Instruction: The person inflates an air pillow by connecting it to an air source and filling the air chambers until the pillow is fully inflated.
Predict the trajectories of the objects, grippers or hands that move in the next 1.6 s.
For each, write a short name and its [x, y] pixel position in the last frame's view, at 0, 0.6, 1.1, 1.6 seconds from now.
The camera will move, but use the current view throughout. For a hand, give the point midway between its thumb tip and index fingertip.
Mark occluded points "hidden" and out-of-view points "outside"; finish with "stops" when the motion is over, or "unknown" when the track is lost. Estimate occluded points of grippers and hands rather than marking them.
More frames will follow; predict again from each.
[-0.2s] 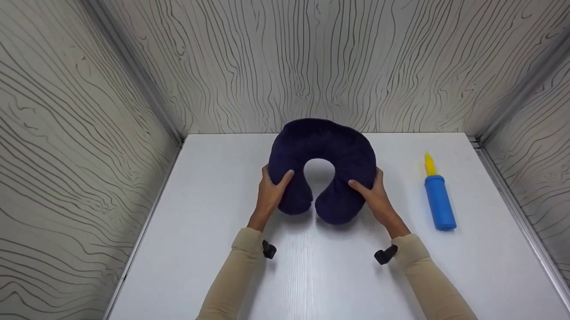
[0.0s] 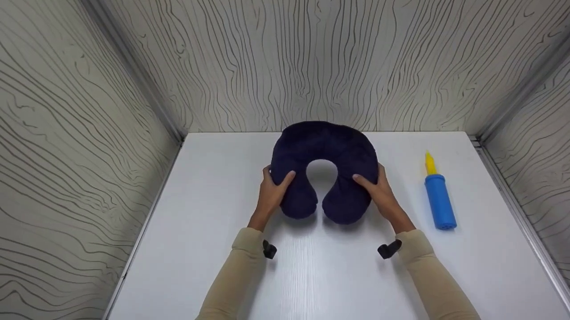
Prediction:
navy U-shaped neck pillow: [323, 144] [327, 154] [325, 160] [324, 161]
left hand: [291, 175] [296, 184] stops

